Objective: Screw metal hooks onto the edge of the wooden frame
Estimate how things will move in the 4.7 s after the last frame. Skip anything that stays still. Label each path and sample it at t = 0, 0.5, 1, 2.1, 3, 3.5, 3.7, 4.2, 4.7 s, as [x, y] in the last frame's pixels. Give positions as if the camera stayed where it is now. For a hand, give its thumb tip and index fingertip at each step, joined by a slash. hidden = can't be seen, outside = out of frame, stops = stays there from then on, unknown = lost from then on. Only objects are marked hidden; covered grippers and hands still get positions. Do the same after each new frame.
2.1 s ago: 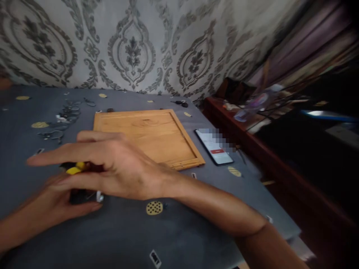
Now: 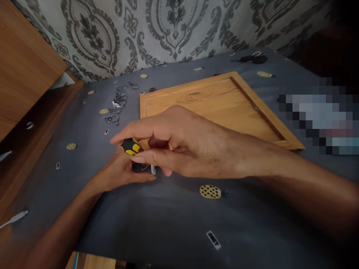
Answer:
yellow and black screwdriver: [133, 149] [132, 150] [136, 145] [136, 140] [132, 144] [135, 116] [138, 117] [135, 126] [136, 127]
right hand: [133, 153]/[112, 151] [126, 159]/[140, 158] [124, 155]/[120, 154] [117, 149]/[145, 141] [120, 158]/[143, 140] [113, 113]/[125, 123] [112, 101]/[135, 123] [120, 126]/[137, 135] [121, 129]/[137, 137]

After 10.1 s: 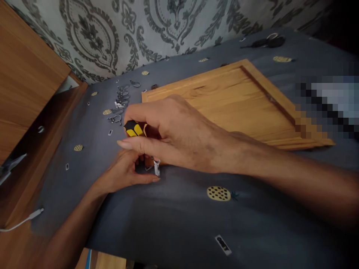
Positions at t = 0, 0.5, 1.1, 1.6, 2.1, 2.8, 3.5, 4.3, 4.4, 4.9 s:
yellow and black screwdriver: [138, 132] [134, 139] [130, 143] [137, 141] [140, 142] [141, 131] [137, 141] [131, 144] [131, 145] [134, 145]
right hand: [116, 139]/[134, 141] [115, 147]/[141, 148] [122, 152]/[146, 156] [123, 153]/[147, 150] [123, 153]/[153, 148] [120, 139]/[151, 138] [121, 147]/[144, 147] [118, 154]/[145, 152] [116, 157]/[147, 150] [114, 158]/[148, 147]

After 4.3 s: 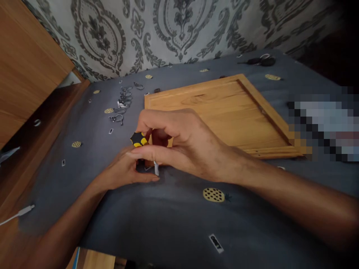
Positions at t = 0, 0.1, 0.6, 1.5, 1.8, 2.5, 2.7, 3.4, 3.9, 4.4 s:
yellow and black screwdriver: [141, 141] [141, 142] [144, 143] [146, 140] [151, 133] [148, 134] [148, 135] [146, 145] [144, 144] [145, 142]
right hand: [129, 150]/[154, 150] [126, 152]/[156, 148] [123, 154]/[157, 145] [124, 145]/[160, 140] [123, 132]/[172, 137] [129, 137]/[162, 138] [126, 139]/[160, 139] [132, 154]/[166, 153] [126, 153]/[154, 148] [127, 147]/[154, 147]

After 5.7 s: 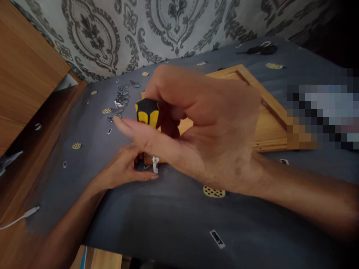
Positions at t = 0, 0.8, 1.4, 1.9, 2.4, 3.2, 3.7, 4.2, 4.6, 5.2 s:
yellow and black screwdriver: [148, 120] [144, 130] [140, 134] [135, 149] [139, 132] [138, 140] [141, 121] [142, 130] [141, 134] [139, 140]
left hand: [157, 174]/[152, 158] [157, 175]/[151, 160] [158, 174]/[149, 162] [158, 172]/[154, 154] [158, 173]/[151, 161] [159, 173]/[155, 162] [158, 174]/[151, 161] [157, 173]/[150, 163] [159, 169]/[147, 164] [159, 169]/[152, 159]
right hand: [116, 115]/[153, 128] [127, 129]/[151, 136] [124, 136]/[147, 141] [128, 150]/[130, 155] [132, 134]/[136, 136] [131, 144]/[121, 141] [126, 126]/[111, 115] [127, 133]/[120, 130] [127, 135]/[124, 138] [129, 143]/[121, 139]

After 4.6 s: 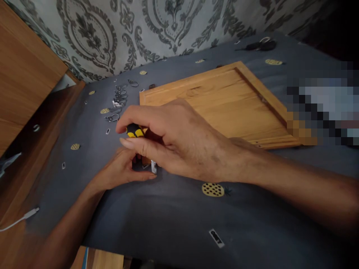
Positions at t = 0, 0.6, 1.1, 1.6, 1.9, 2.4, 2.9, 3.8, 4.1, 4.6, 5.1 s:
yellow and black screwdriver: [137, 134] [135, 140] [135, 142] [144, 117] [141, 119] [143, 118] [143, 119] [143, 119] [142, 120] [148, 122] [157, 123]
right hand: [122, 135]/[119, 138] [125, 143]/[117, 139] [132, 146]/[116, 143] [123, 107]/[115, 106] [126, 116]/[113, 111] [127, 117]/[115, 112] [129, 118]/[117, 113] [126, 118]/[117, 113] [128, 119]/[117, 116] [138, 128]/[133, 123] [146, 129]/[142, 118]

